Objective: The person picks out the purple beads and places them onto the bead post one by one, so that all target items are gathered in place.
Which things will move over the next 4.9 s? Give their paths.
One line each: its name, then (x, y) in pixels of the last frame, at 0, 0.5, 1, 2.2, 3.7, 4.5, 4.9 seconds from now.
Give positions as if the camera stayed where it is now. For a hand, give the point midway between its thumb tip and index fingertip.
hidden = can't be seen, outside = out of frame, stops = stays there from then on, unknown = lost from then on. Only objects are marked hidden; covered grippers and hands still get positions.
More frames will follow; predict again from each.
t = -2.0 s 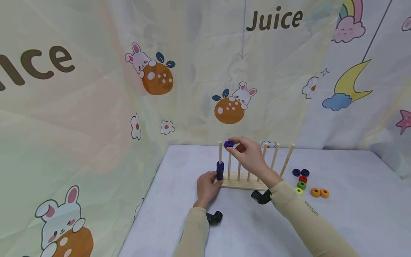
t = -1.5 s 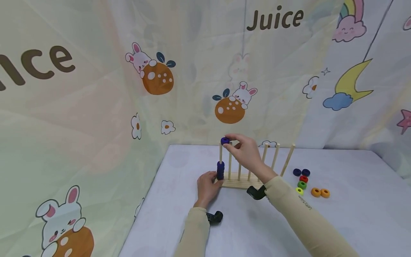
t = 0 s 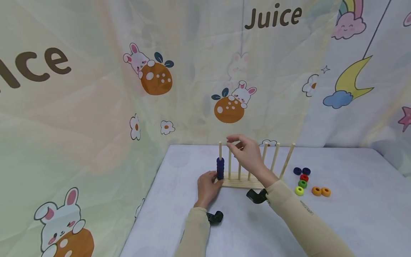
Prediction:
right hand: (229, 142) (244, 154) (252, 162) (278, 164) (307, 172) (302, 170) (298, 173)

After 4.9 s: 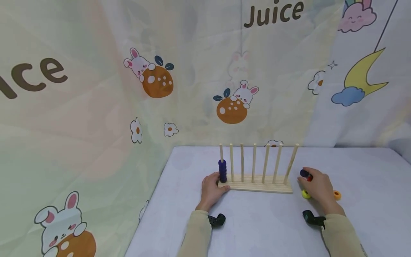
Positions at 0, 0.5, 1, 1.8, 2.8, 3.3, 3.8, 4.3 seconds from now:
purple bead: (304, 173) (301, 175) (299, 176) (302, 171) (303, 164) (297, 168) (284, 174) (274, 177)
right hand: (305, 175) (303, 176) (303, 178) (305, 171) (305, 164) (298, 170) (285, 176) (275, 179)

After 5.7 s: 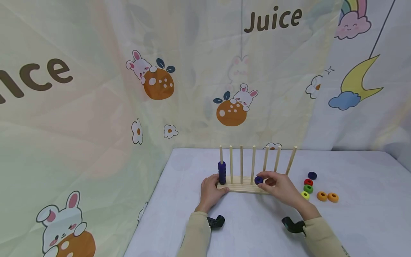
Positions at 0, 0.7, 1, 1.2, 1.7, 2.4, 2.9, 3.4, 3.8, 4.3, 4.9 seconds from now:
purple bead: (259, 180) (258, 178) (255, 178) (257, 178) (252, 175) (243, 168) (241, 165) (232, 162) (229, 153) (225, 149) (223, 143)
right hand: (260, 183) (259, 181) (258, 180) (257, 180) (253, 178) (243, 171) (240, 166) (232, 164) (229, 155) (225, 150) (223, 143)

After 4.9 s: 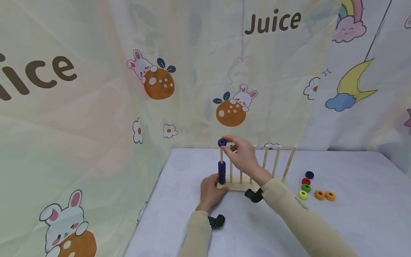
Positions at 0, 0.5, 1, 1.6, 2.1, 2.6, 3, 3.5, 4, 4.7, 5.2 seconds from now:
purple bead: (222, 143) (221, 145) (221, 148) (222, 159) stops
right hand: (223, 143) (223, 145) (223, 148) (224, 149) (233, 156) (249, 167) (258, 173) (269, 171) (279, 169) (295, 167) (303, 167)

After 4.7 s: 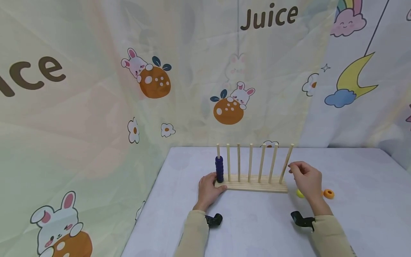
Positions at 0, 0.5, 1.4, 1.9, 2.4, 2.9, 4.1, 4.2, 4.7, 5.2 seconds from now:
right hand: (293, 166) (302, 166) (310, 170) (316, 169) (313, 172) (315, 173) (312, 174) (311, 174) (310, 168) (305, 170)

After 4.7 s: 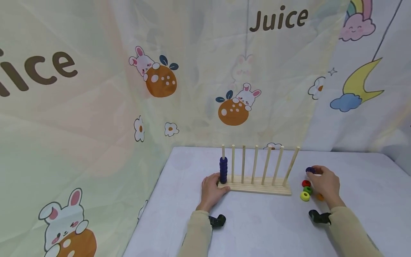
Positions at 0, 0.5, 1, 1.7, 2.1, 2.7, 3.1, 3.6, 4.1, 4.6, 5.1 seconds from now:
purple bead: (310, 171) (306, 173) (302, 174) (298, 175) (296, 175) (289, 176) (277, 178) (266, 177) (257, 170) (252, 163) (246, 155)
right hand: (315, 171) (310, 173) (304, 175) (300, 175) (298, 176) (290, 176) (278, 180) (267, 179) (258, 173) (252, 165) (248, 158)

